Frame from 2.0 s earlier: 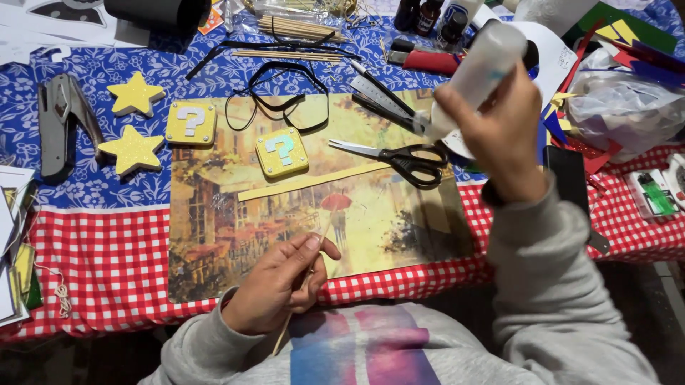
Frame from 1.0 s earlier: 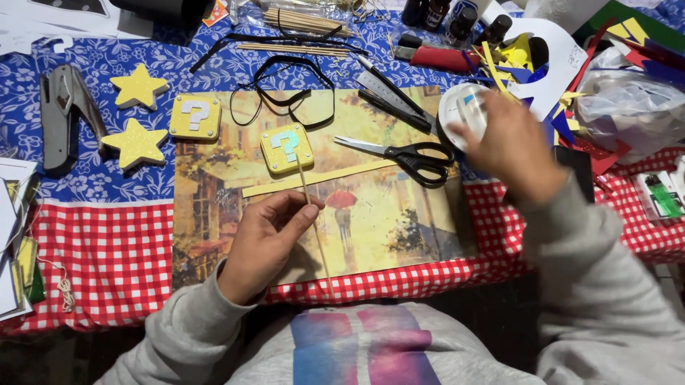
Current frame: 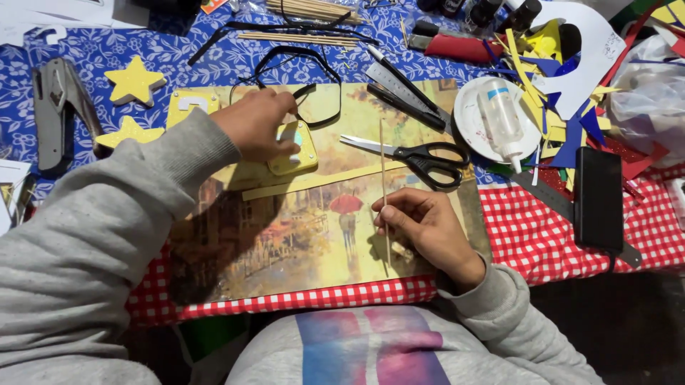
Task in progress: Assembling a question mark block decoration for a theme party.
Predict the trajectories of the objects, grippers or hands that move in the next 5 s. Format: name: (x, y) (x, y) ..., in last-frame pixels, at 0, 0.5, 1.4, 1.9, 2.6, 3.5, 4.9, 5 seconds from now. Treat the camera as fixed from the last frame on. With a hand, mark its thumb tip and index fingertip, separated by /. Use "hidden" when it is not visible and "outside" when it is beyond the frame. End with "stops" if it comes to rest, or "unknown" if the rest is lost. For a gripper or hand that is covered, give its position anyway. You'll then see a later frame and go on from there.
wooden skewer: (384, 198) (384, 197) (385, 270) (388, 272) (392, 268) (392, 267) (406, 245) (407, 240)
yellow question mark block: (292, 149) (287, 149) (294, 193) (298, 198) (300, 199) (302, 199) (313, 212) (309, 209)
left hand: (295, 147)/(290, 110) (286, 163)/(278, 125) (295, 191)/(308, 178) (300, 197)/(313, 180) (301, 204)/(310, 179) (303, 205)/(309, 184) (321, 225)/(326, 199) (326, 227)/(331, 200)
right hand: (383, 210)/(374, 210) (382, 212)/(373, 210) (413, 292)/(399, 280) (411, 292)/(398, 281) (411, 285)/(397, 278) (400, 276)/(391, 268) (377, 246)/(373, 234) (371, 237)/(372, 228)

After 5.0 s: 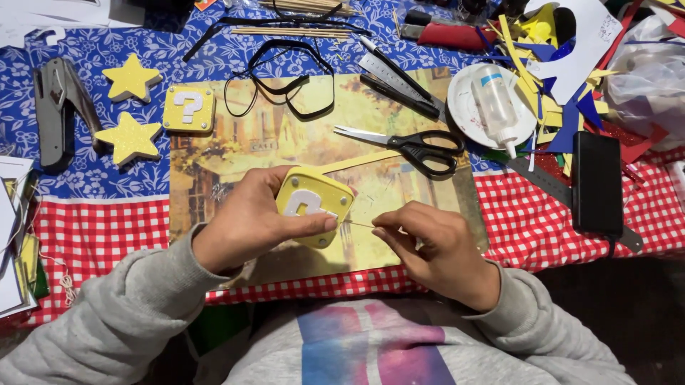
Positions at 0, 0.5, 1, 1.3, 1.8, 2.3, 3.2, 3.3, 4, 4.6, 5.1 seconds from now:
wooden skewer: (415, 236) (418, 232) (418, 233) (421, 227) (422, 229) (421, 224) (424, 222) (424, 222) (423, 222) (418, 226) (409, 215)
yellow question mark block: (315, 206) (317, 213) (318, 214) (321, 214) (321, 217) (319, 213) (319, 210) (321, 212) (321, 212) (323, 209) (349, 189)
left hand: (332, 224)/(338, 197) (338, 229)/(339, 200) (338, 229)/(339, 200) (339, 227)/(338, 203) (340, 229)/(340, 204) (338, 222)/(341, 200) (339, 220)/(340, 198) (340, 221)/(341, 199) (342, 222)/(341, 200) (344, 220)/(342, 198) (353, 213)/(346, 156)
right hand: (378, 234)/(379, 225) (372, 228)/(376, 222) (370, 227)/(375, 221) (342, 264)/(365, 178) (337, 252)/(357, 183) (351, 232)/(379, 177) (357, 226)/(370, 184) (358, 227)/(371, 184) (359, 225)/(365, 186) (358, 226)/(365, 190) (367, 218)/(362, 166)

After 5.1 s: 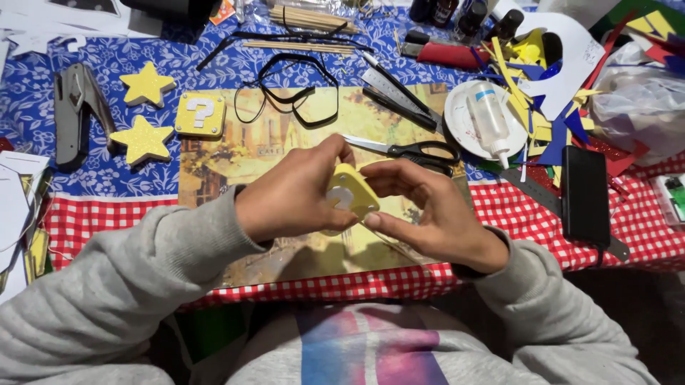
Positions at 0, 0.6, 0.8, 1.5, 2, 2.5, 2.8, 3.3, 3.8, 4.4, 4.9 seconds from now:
wooden skewer: (406, 220) (393, 203) (388, 196) (349, 189) (343, 204) (356, 223) (345, 217) (339, 218) (346, 211) (351, 246) (355, 244)
yellow question mark block: (350, 195) (344, 129) (348, 115) (334, 111) (329, 121) (324, 121) (316, 128) (317, 121) (310, 103) (328, 122) (328, 120)
left hand: (353, 218)/(347, 164) (318, 178)/(332, 82) (314, 159)/(328, 69) (307, 158)/(282, 60) (312, 169)/(270, 72) (312, 156)/(281, 87) (299, 165)/(270, 89) (296, 159)/(267, 77) (333, 160)/(262, 48) (323, 171)/(293, 56) (325, 168)/(282, 56)
right hand: (367, 222)/(362, 174) (375, 137)/(364, 110) (380, 124)/(372, 96) (359, 123)/(352, 99) (355, 136)/(351, 114) (356, 137)/(344, 100) (373, 154)/(356, 81) (381, 153)/(358, 77) (390, 128)/(354, 47) (355, 164)/(367, 49) (349, 163)/(368, 51)

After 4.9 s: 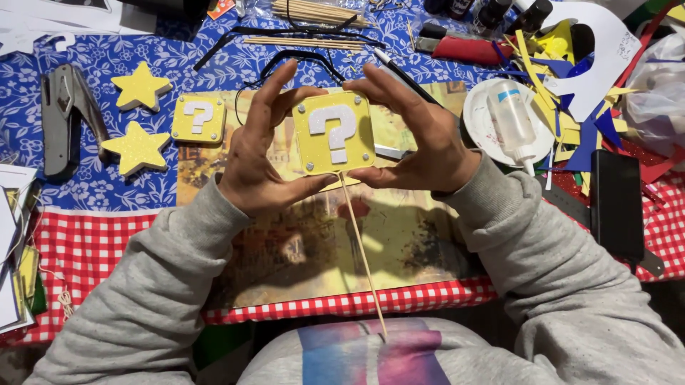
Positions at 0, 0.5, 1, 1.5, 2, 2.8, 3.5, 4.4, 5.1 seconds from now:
wooden skewer: (363, 255) (357, 266) (370, 264) (363, 259) (358, 263) (370, 251) (370, 240) (371, 252) (363, 160)
yellow question mark block: (334, 133) (332, 139) (334, 133) (330, 132) (325, 137) (339, 147) (345, 157) (330, 142) (278, 86)
left hand: (330, 178)/(288, 70) (326, 183)/(287, 74) (330, 182)/(282, 72) (329, 179)/(279, 72) (329, 182)/(278, 75) (347, 201)/(293, 92) (353, 202)/(307, 117) (346, 192)/(288, 88) (315, 153)/(210, 55)
right hand: (354, 174)/(376, 67) (354, 175)/(370, 72) (356, 177)/(375, 61) (349, 175)/(366, 63) (358, 192)/(369, 67) (434, 171)/(358, 64) (389, 115)/(379, 88) (386, 170)/(359, 78) (347, 161)/(340, 191)

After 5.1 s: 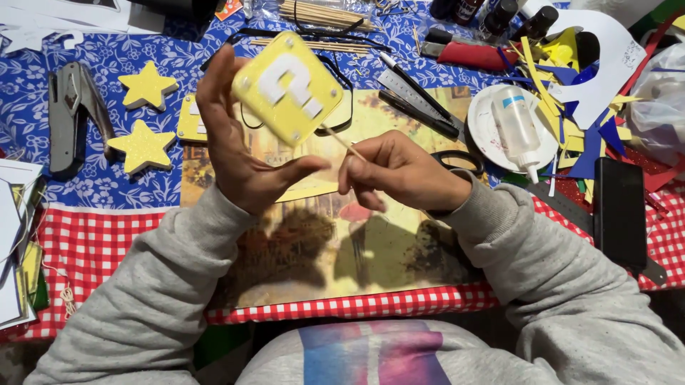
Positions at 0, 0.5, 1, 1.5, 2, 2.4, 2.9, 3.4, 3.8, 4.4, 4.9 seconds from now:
wooden skewer: (369, 163) (366, 181) (367, 188) (366, 192) (365, 192) (368, 183) (399, 170) (414, 177) (415, 181) (424, 190) (413, 187)
yellow question mark block: (287, 88) (289, 93) (290, 109) (292, 122) (292, 128) (293, 121) (314, 130) (318, 160) (319, 167) (324, 175) (314, 162)
left hand: (322, 155)/(222, 56) (258, 117)/(267, 64) (295, 126)/(279, 64) (287, 146)/(300, 66) (265, 142)/(301, 79) (256, 152)/(292, 57) (328, 194)/(300, 69) (334, 207)/(323, 118) (333, 212)/(326, 123) (336, 225)/(337, 135) (331, 209)/(325, 119)
right hand: (353, 164)/(346, 193) (339, 168)/(336, 202) (347, 163)/(336, 193) (340, 172)/(338, 199) (339, 177)/(339, 203) (344, 171)/(344, 193) (356, 161)/(362, 162) (359, 183)/(366, 168) (376, 150)/(373, 127) (372, 162)/(367, 148) (368, 152)/(367, 132)

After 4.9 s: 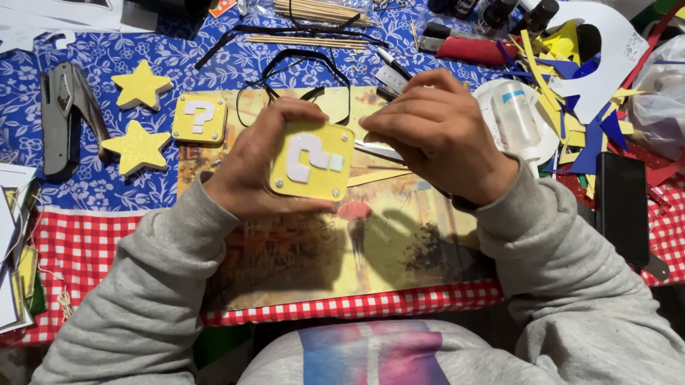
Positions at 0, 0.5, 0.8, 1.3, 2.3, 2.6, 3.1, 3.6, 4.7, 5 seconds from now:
wooden skewer: (412, 184) (475, 107) (493, 115) (399, 49) (433, 70) (440, 86) (391, 141) (361, 173) (356, 272) (356, 269)
yellow question mark block: (311, 160) (280, 129) (287, 138) (311, 120) (313, 144) (309, 131) (291, 82) (277, 111) (339, 187) (324, 158)
left hand: (330, 207)/(321, 116) (292, 179)/(290, 86) (292, 187)/(297, 95) (273, 139)/(318, 113) (262, 105)/(337, 135) (247, 102)/(332, 130) (258, 156)/(225, 53) (301, 154)/(252, 51) (332, 208)/(323, 103) (317, 183)/(310, 86)
right hand: (366, 149)/(365, 129) (374, 203)/(382, 168) (348, 214)/(357, 170) (361, 200)/(379, 159) (405, 108)/(374, 90) (402, 93)/(394, 89) (364, 122)/(356, 128) (341, 158)/(339, 132) (341, 227)/(334, 138) (337, 221)/(355, 78)

